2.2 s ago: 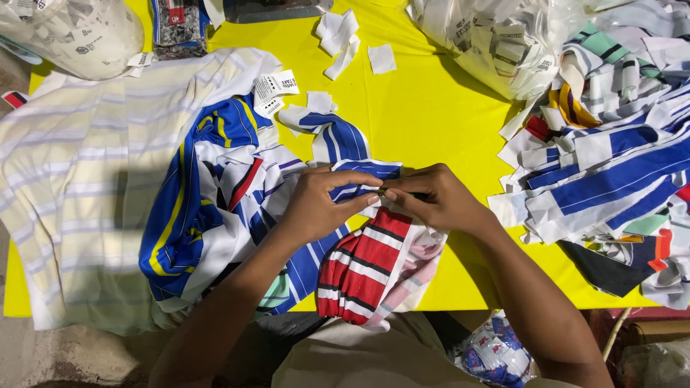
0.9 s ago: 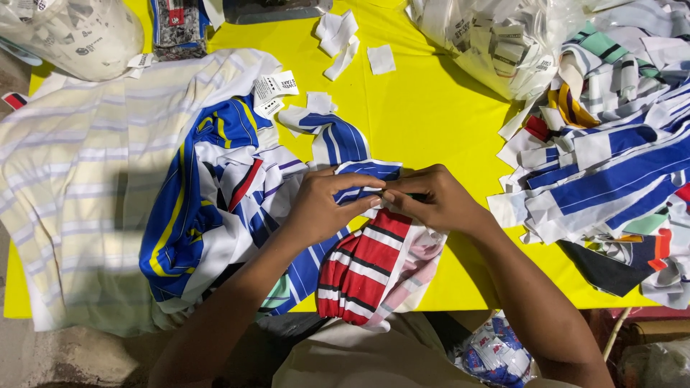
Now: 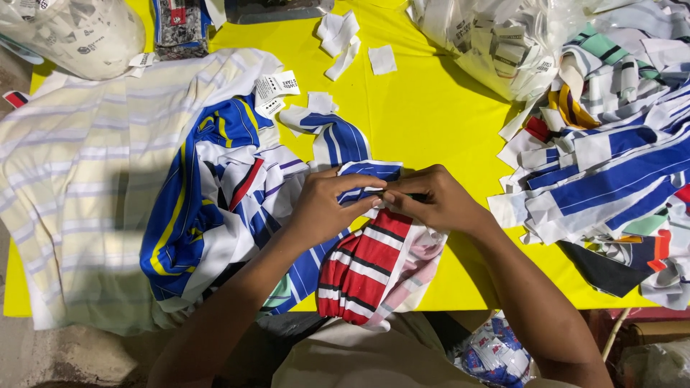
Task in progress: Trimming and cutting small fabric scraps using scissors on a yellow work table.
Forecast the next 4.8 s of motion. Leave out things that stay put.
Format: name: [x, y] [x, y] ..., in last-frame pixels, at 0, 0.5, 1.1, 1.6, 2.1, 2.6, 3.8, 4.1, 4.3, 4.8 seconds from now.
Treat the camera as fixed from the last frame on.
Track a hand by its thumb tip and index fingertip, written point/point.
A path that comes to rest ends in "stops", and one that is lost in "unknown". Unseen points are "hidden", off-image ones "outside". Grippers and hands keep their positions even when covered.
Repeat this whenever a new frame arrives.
small thread snips: [411, 196] [419, 187] [411, 180] [424, 175] [425, 169] [425, 162] [425, 160] [419, 184] [409, 192] [409, 187]
blue and white striped fabric strip: [367, 174] [361, 168] [365, 190] [374, 190] [376, 185] [374, 180] [371, 175] [363, 175] [362, 176] [354, 174]
left hand: [377, 200]/[382, 182] [369, 189]/[381, 170] [377, 204]/[385, 157] [370, 200]/[362, 198] [350, 189]/[374, 201] [372, 203]/[378, 201] [374, 203]/[379, 193] [371, 191]/[374, 181] stops
right hand: [388, 194]/[370, 191] [403, 185]/[383, 181] [383, 198]/[368, 172] [396, 193]/[401, 197] [399, 183]/[400, 188] [400, 174]/[396, 176] [402, 165]/[397, 153] [410, 182]/[386, 182] [400, 197]/[380, 192] [398, 187]/[379, 186]

